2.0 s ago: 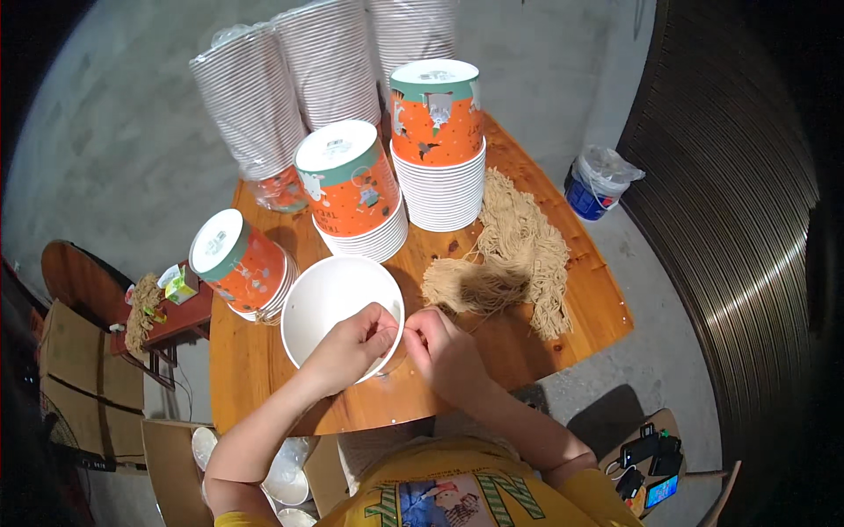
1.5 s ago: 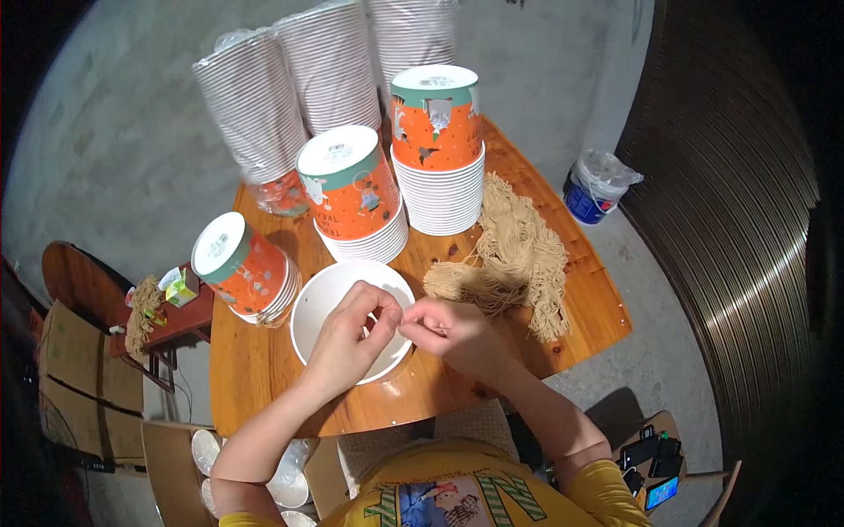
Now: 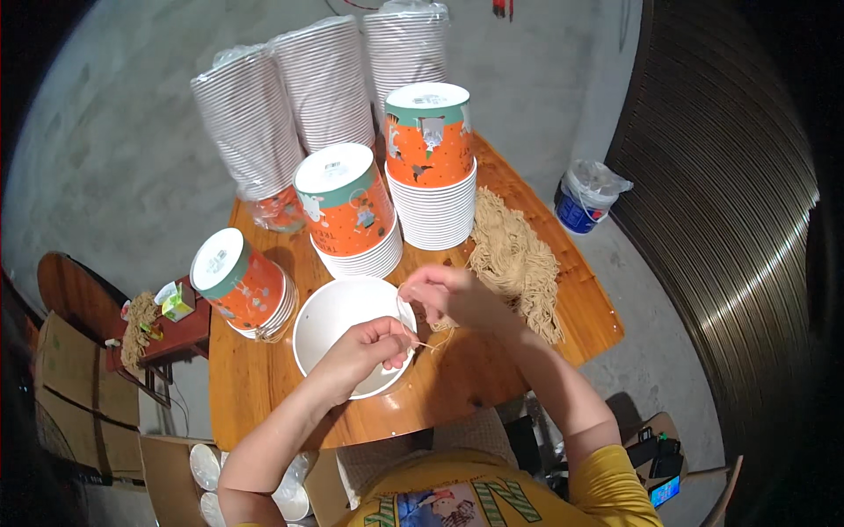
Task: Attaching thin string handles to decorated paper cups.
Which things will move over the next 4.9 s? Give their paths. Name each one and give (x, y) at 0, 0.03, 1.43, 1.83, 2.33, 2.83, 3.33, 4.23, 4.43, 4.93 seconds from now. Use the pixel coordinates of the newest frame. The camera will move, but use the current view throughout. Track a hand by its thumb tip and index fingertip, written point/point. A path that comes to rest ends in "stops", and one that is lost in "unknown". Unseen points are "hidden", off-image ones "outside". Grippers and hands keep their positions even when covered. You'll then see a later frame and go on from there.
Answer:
thin tan string: (413, 335) (411, 335) (416, 325) (426, 318) (404, 331) (413, 339) stops
left hand: (407, 341)/(413, 345) (407, 340)/(412, 344) (403, 340)/(400, 325) (404, 338)/(401, 326) (401, 338)/(400, 324) (405, 344)/(403, 336) (402, 342)/(396, 338) (411, 347)/(407, 317) stops
right hand: (406, 296)/(403, 300) (413, 300)/(411, 305) (411, 347)/(415, 320) (415, 338)/(430, 289) (415, 341)/(424, 337) (414, 345)/(422, 341) (414, 346)/(421, 342) (422, 339)/(422, 333) stops

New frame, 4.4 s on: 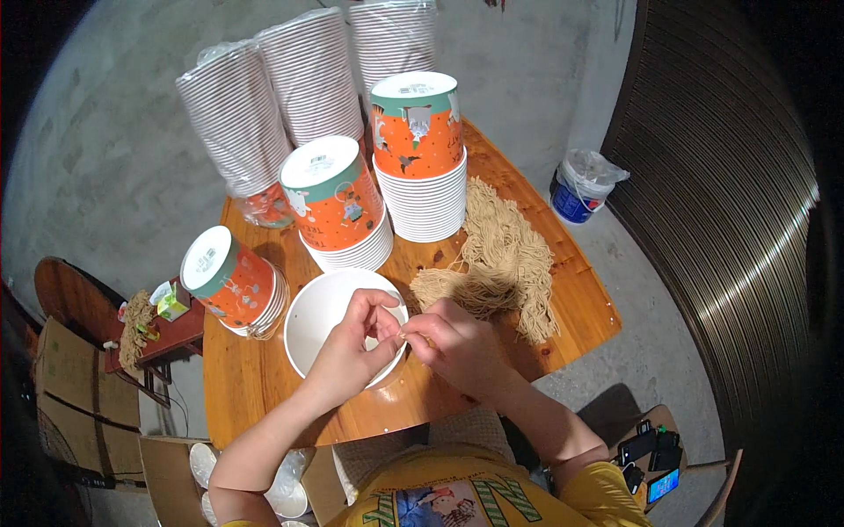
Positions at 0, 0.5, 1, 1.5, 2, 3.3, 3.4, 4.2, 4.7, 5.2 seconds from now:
left hand: (401, 340)/(397, 309) (399, 342)/(397, 309) (393, 344)/(393, 322) (389, 343)/(390, 338) (398, 339)/(392, 336) (395, 341)/(390, 338) (394, 340)/(389, 338) (409, 353)/(408, 343) (408, 347)/(408, 343) (398, 337)/(391, 336)
right hand: (415, 335)/(414, 328) (418, 330)/(418, 333) (415, 337)/(418, 334) (420, 341)/(421, 337) (425, 340)/(424, 334) (423, 349)/(430, 342) (418, 349)/(427, 341) (429, 337)/(425, 343) (429, 347)/(432, 339) (421, 359)/(422, 351)

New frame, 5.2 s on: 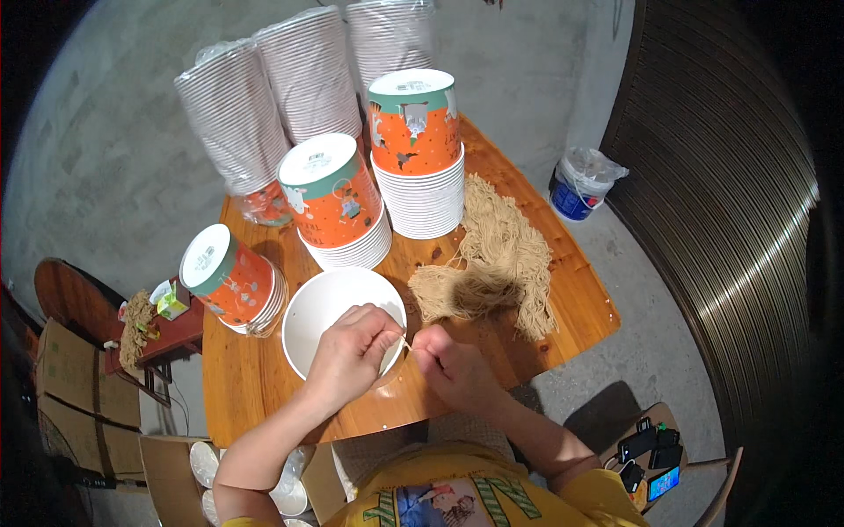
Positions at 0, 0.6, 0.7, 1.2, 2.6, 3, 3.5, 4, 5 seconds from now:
thin tan string: (407, 345) (393, 375) (386, 374) (380, 382) (386, 392) stops
left hand: (397, 335)/(390, 334) (363, 386)/(363, 368) (357, 391)/(362, 367) (372, 391)/(386, 383) (379, 395)/(392, 393) (387, 393)/(390, 391) (382, 383)/(390, 381) (384, 396)/(393, 388) (388, 394)/(388, 393)
right hand: (419, 356)/(421, 348) (418, 375)/(418, 368) (404, 379)/(405, 374) (391, 399)/(391, 397) (400, 417)/(396, 415) (402, 419)/(400, 420) (406, 421)/(402, 421) (411, 415)/(403, 415) (408, 425)/(401, 426)

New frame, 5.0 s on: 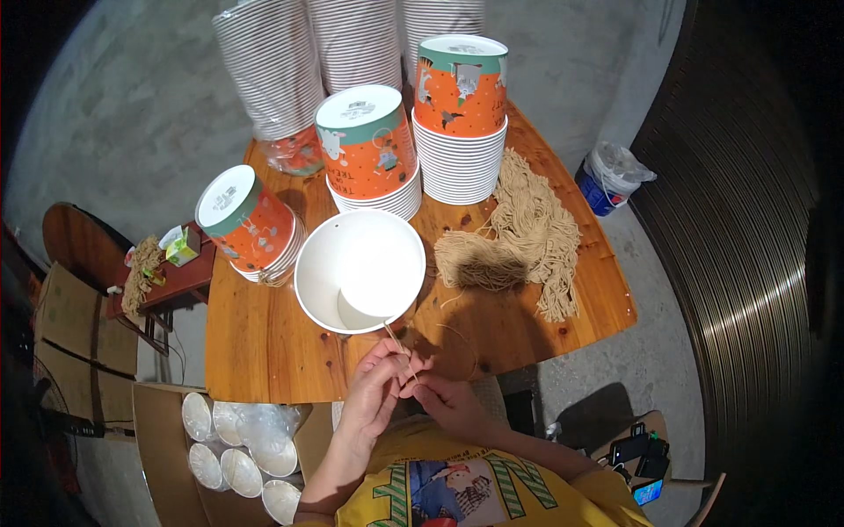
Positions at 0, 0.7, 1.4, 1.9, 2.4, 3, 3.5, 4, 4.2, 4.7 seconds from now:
orange decorated paper cup with white inside: (359, 271) (361, 261) (363, 251) (378, 249) (378, 267) (379, 262) (382, 267) (366, 269) (350, 270) (346, 272)
thin tan string: (402, 353) (395, 375) (386, 355) (429, 327) (402, 246) (449, 248) (459, 242) (436, 246) (411, 249) (400, 250)
left hand: (402, 356)/(402, 355) (369, 325)/(372, 327) (332, 319)/(319, 308) (330, 301)/(338, 290) (287, 249)/(298, 228) (420, 263)/(418, 252) (450, 256)/(445, 238) (390, 295)/(399, 260) (350, 297)/(368, 256) (349, 317)/(372, 272)
right hand: (417, 391)/(409, 393) (412, 415)/(404, 411) (418, 424)/(411, 417) (538, 368)/(522, 381) (456, 189)/(441, 202) (476, 210)/(465, 223) (462, 252)/(449, 249) (456, 286)/(466, 284) (421, 285)/(430, 280) (404, 285)/(412, 283)

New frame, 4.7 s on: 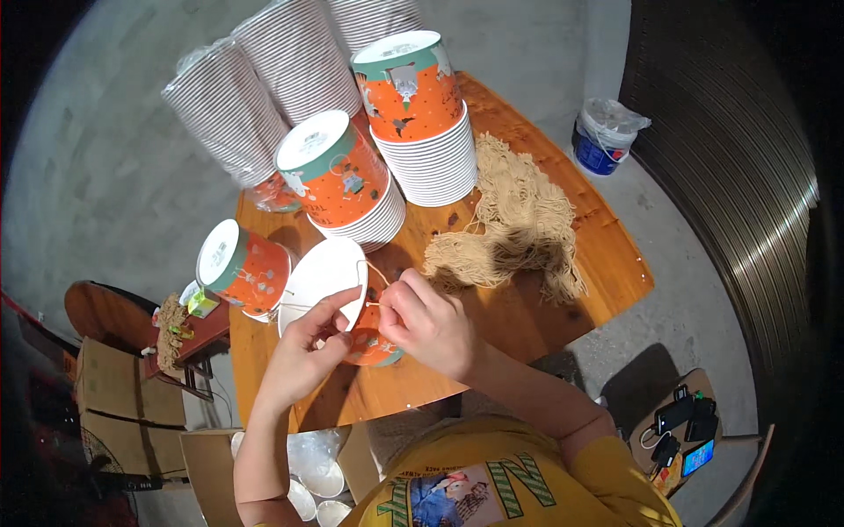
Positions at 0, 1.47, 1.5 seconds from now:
orange decorated paper cup with white inside: (336, 302) (354, 294) (352, 295)
thin tan string: (377, 273) (418, 265) (415, 264)
left hand: (343, 346)/(358, 298) (374, 282)/(377, 284) (372, 279)/(375, 281)
right hand: (390, 305)/(395, 302) (440, 279)/(439, 272) (440, 277)/(439, 269)

